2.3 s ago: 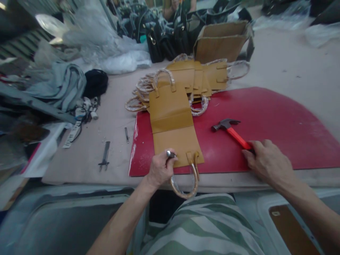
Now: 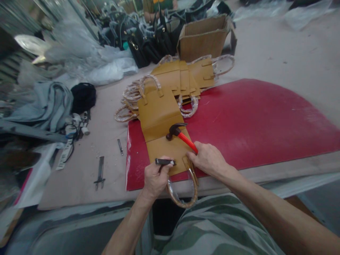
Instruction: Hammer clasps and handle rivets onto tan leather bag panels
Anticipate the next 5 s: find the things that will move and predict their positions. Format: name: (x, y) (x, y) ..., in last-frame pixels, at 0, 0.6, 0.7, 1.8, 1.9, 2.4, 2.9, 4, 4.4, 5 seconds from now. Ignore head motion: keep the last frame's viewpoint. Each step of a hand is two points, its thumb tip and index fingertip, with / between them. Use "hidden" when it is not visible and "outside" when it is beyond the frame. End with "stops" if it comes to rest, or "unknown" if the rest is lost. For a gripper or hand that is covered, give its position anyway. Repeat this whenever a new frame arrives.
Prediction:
claw hammer with red and black handle: (189, 143) (188, 143) (188, 143) (205, 174) (218, 150) (185, 142) stops
flat dark metal punch: (165, 162) (168, 162) (168, 162) (172, 160) (173, 157) (168, 158) hidden (109, 162) stops
thin silver hole punch: (120, 147) (120, 147) (120, 147) (120, 147) (120, 147) (120, 147) (120, 147) (146, 158) (162, 158) (168, 158)
right hand: (190, 152)/(195, 151) (190, 152)/(195, 151) (190, 152)/(194, 151) (235, 175)/(237, 184) (216, 161)/(221, 167) (186, 154)/(192, 150) stops

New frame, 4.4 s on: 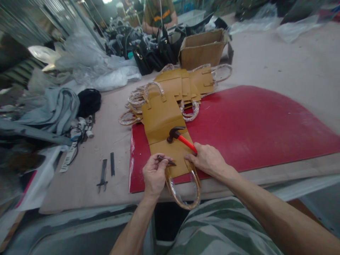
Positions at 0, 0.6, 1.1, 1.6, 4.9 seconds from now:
claw hammer with red and black handle: (189, 145) (189, 145) (199, 131) (259, 108) (235, 146)
thin silver hole punch: (166, 160) (171, 159) (176, 160) (175, 158) (123, 156)
left hand: (167, 158)/(164, 156) (174, 161)/(176, 159) (176, 162)/(180, 163) (176, 163)/(180, 163) unknown
right hand: (187, 156)/(195, 152) (188, 155)/(194, 152) (202, 136)/(207, 149) (228, 158)/(232, 167) unknown

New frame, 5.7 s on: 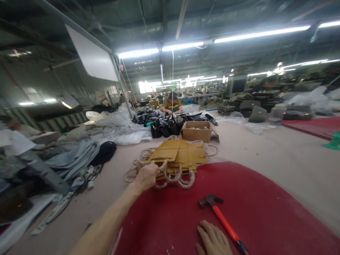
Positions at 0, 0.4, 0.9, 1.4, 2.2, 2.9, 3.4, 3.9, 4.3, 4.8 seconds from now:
tan leather bag panel with metal clasp: (165, 152) (161, 186) (162, 203) stops
two-pronged metal punch: (75, 250) (75, 250) (75, 250) (75, 250) (76, 243) (117, 250) (118, 251) (124, 251) (129, 247) (133, 249)
left hand: (157, 172)/(157, 175) outside outside outside (80, 247)/(71, 254) (126, 249)/(125, 244) (129, 254)/(131, 245) (134, 254)/(136, 245) (138, 252)/(140, 245) (140, 253)/(142, 248)
right hand: (200, 240)/(197, 228) (198, 243)/(196, 229) (180, 249)/(178, 230) (165, 254)/(164, 232) outside/(160, 235) outside/(161, 234) outside/(161, 235) outside/(162, 236) outside/(161, 238) (222, 233)/(225, 224)

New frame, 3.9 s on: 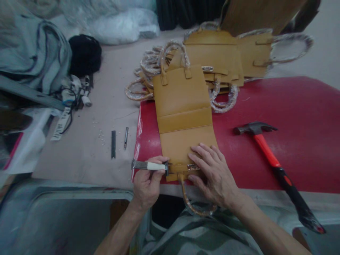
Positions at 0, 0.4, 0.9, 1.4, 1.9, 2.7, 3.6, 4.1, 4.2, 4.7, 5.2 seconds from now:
claw hammer with red and black handle: (273, 160) (273, 160) (271, 157) (277, 168) (239, 227) (254, 150) (257, 156) stops
two-pronged metal punch: (150, 166) (155, 165) (160, 168) (166, 165) (170, 165) (169, 166) (164, 180) (193, 154) (194, 155) (199, 158) (207, 161)
left hand: (162, 169)/(162, 164) (165, 168)/(167, 165) (169, 170)/(171, 169) (170, 171)/(175, 166) (171, 170)/(177, 167) (172, 171)/(176, 166) (171, 176)/(175, 172) (206, 159)/(208, 154) (207, 160)/(210, 155) (210, 164)/(213, 158) (216, 165)/(219, 161)
right hand: (190, 175)/(189, 156) (190, 176)/(189, 159) (270, 164)/(271, 154) (272, 175)/(274, 174) outside (250, 156)/(253, 165) (217, 171)/(216, 155) (217, 170)/(221, 157) stops

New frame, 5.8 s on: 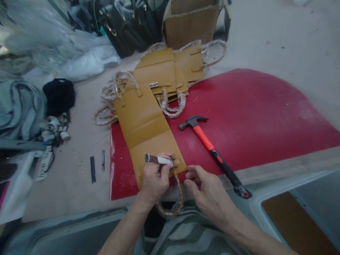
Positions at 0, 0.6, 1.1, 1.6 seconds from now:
two-pronged metal punch: (159, 160) (168, 163) stops
right hand: (188, 179)/(184, 172) (180, 176)/(185, 168) (177, 175)/(188, 167) (178, 172)/(186, 167)

